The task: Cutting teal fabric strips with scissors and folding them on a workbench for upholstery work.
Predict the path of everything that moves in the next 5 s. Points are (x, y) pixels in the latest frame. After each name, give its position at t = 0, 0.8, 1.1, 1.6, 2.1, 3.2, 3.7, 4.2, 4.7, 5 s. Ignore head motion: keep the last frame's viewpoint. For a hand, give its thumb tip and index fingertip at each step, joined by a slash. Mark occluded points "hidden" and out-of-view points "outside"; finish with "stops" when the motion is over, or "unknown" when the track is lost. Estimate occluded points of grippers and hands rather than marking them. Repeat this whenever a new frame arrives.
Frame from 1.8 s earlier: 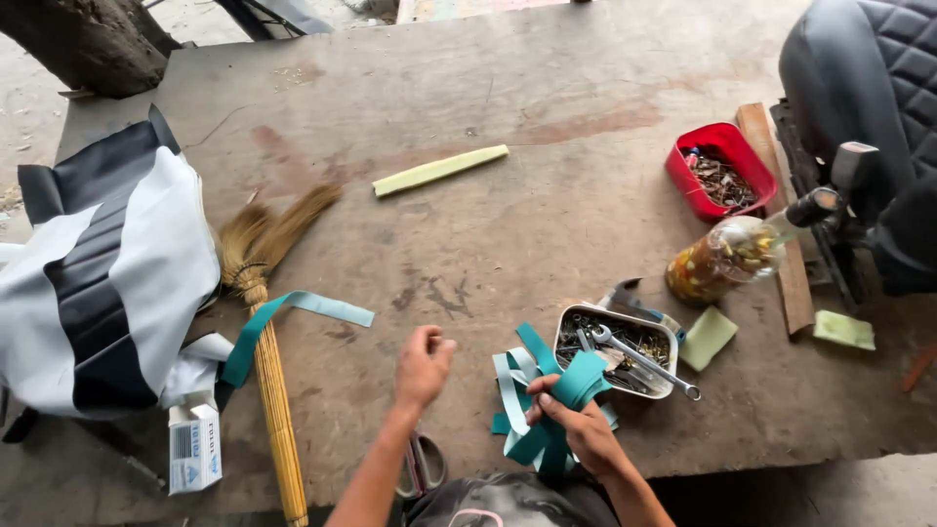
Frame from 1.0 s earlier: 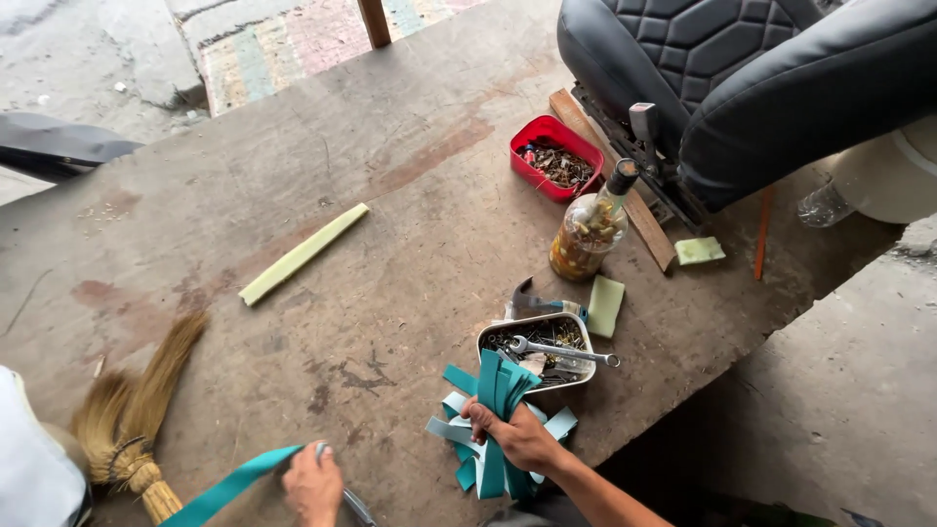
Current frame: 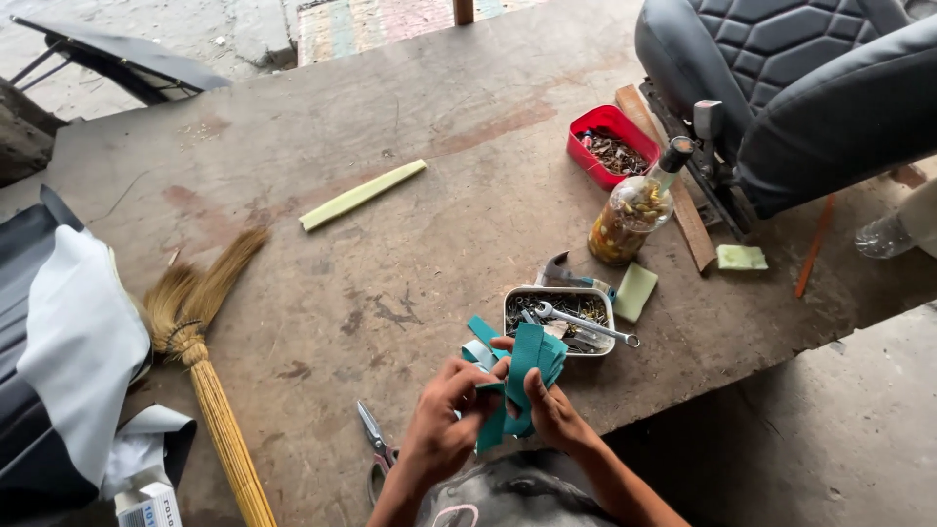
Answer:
bundle of teal fabric strips: (520, 378) (509, 392) (513, 393) (505, 389) (508, 386) (510, 399) (505, 392) (515, 396) (503, 382) (460, 407)
left hand: (497, 398)/(505, 401) (494, 388)/(498, 379) (494, 371)/(495, 371) (479, 370)/(480, 362) (492, 382)/(491, 364) (504, 398)/(494, 401) (506, 416)/(495, 383) (549, 478)/(515, 439) (517, 432)/(504, 434) (451, 336)/(457, 335)
right hand: (533, 375)/(489, 347) (484, 439)/(488, 449) (485, 444)/(483, 470) (487, 436)/(493, 465) (492, 440)/(491, 460) (491, 469)/(517, 479) (486, 451)/(502, 470) (507, 487)/(513, 485) (496, 469)/(488, 478) (468, 443)/(460, 452)

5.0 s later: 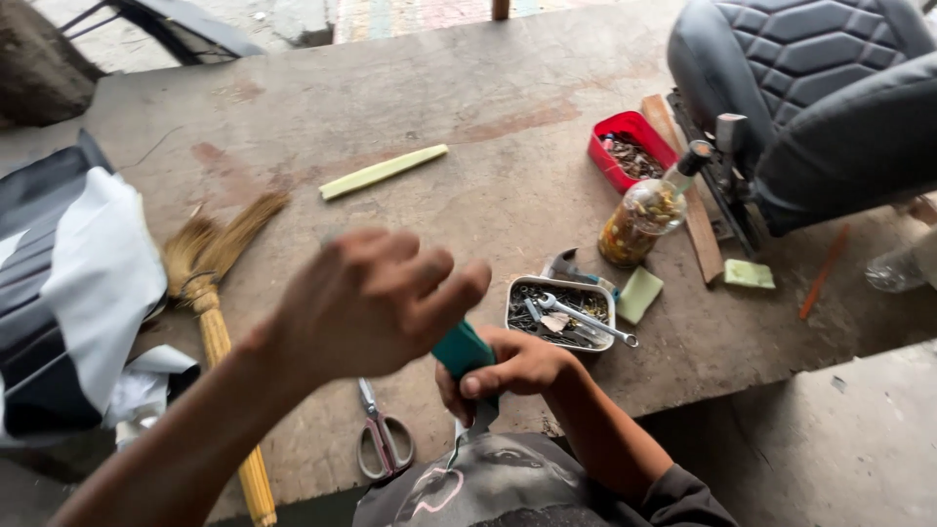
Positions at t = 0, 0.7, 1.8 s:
bundle of teal fabric strips: (464, 356) (470, 421) (399, 399)
left hand: (465, 284)/(470, 283) (496, 326)/(455, 332) (306, 425)/(311, 437)
right hand: (468, 392)/(457, 406) (510, 333)/(492, 308) (461, 394)/(449, 376)

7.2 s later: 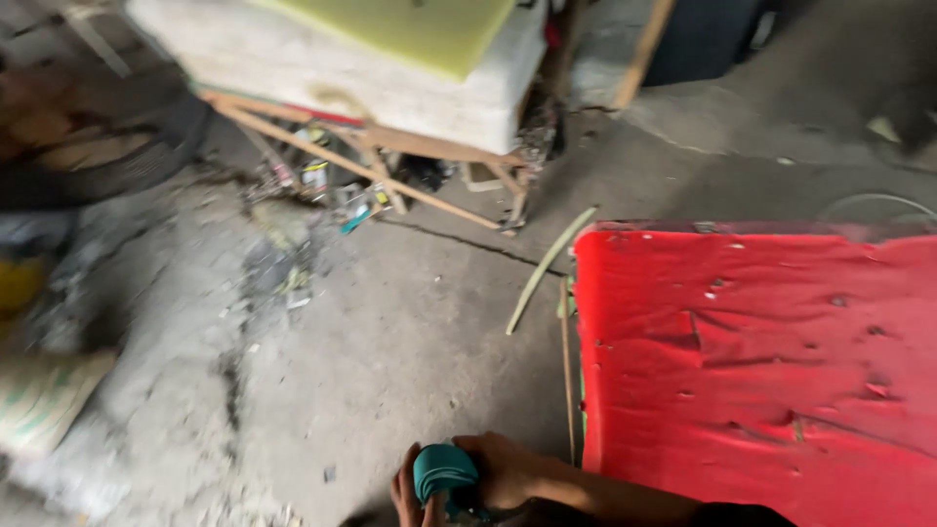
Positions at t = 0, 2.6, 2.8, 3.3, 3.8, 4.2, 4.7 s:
bundle of teal fabric strips: (444, 474) (783, 9) (824, 3) outside outside outside outside
left hand: (439, 485)/(428, 453) (799, 11)/(793, 4) (851, 2)/(839, 0) outside outside outside outside

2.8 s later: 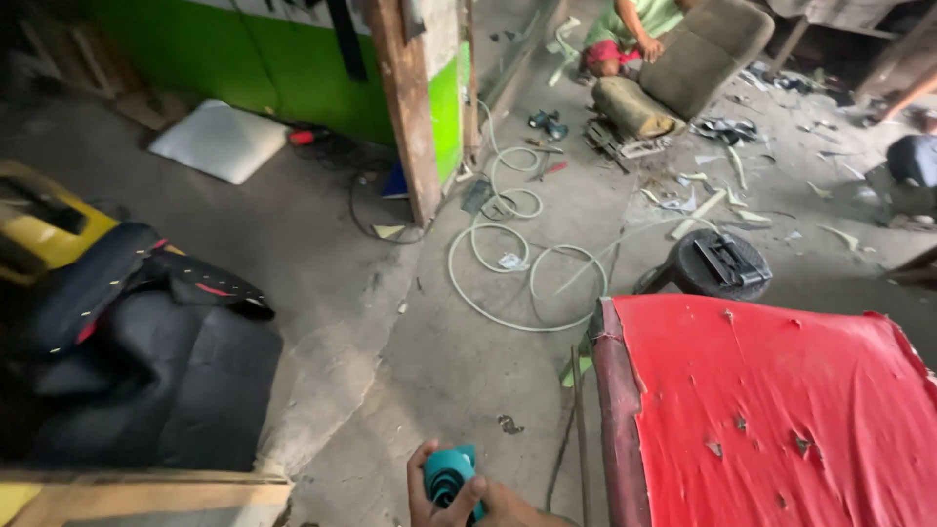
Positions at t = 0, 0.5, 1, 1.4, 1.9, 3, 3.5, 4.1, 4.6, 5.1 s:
bundle of teal fabric strips: (451, 480) (394, 350) (345, 234) (315, 178) (270, 138) (81, 33) (23, 44) outside outside outside
left hand: (476, 460)/(437, 442) (403, 345)/(391, 326) (350, 227)/(346, 216) (325, 162)/(307, 161) (281, 131)/(256, 140) (79, 27)/(65, 32) (15, 31)/outside outside outside outside

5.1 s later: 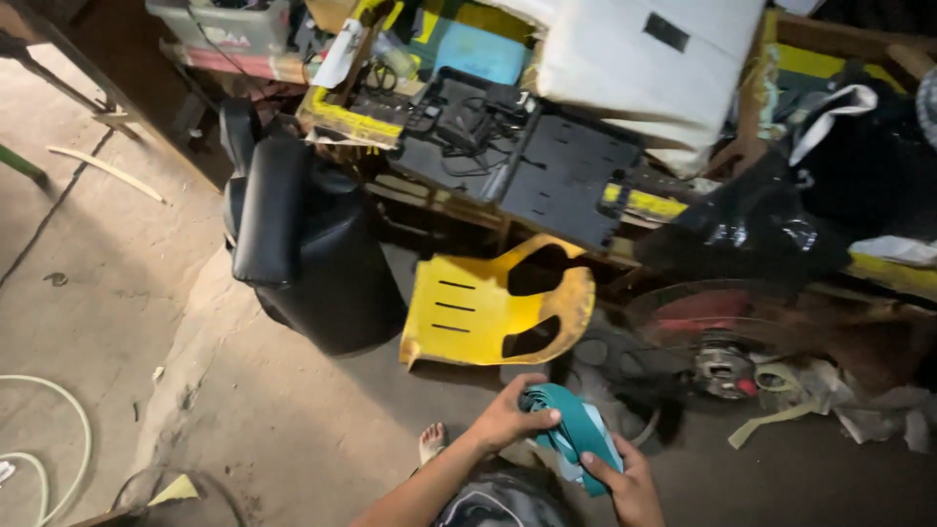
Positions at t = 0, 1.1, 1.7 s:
bundle of teal fabric strips: (572, 429) (460, 310) (396, 182)
left hand: (558, 411)/(547, 379) (465, 318)/(472, 287) (400, 175)/(396, 170)
right hand: (583, 448)/(585, 435) (465, 298)/(456, 293) (486, 253)/(479, 249)

